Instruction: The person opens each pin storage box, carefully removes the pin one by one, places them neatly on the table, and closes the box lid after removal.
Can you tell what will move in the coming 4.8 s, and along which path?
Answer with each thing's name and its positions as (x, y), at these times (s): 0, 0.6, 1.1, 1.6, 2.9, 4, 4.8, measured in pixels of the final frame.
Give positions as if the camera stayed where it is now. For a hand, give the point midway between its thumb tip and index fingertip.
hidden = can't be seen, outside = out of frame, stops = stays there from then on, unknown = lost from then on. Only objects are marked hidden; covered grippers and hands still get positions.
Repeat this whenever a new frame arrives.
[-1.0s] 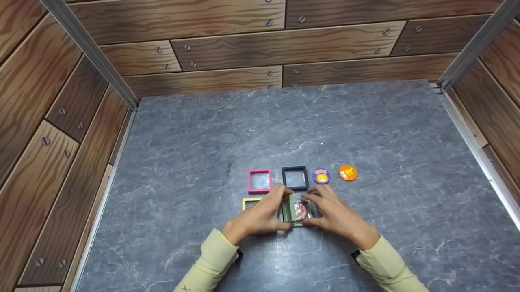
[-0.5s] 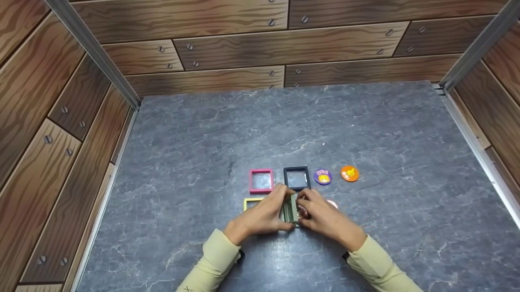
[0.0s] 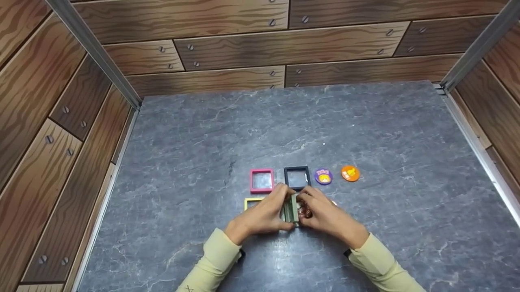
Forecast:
red round cartoon pin: (304, 211) (333, 203) (352, 202) (357, 204) stops
left hand: (301, 212) (301, 213) (302, 213) (302, 213) (309, 211) (313, 213) (311, 218)
right hand: (306, 212) (332, 204) (352, 205) (357, 205) (317, 202) stops

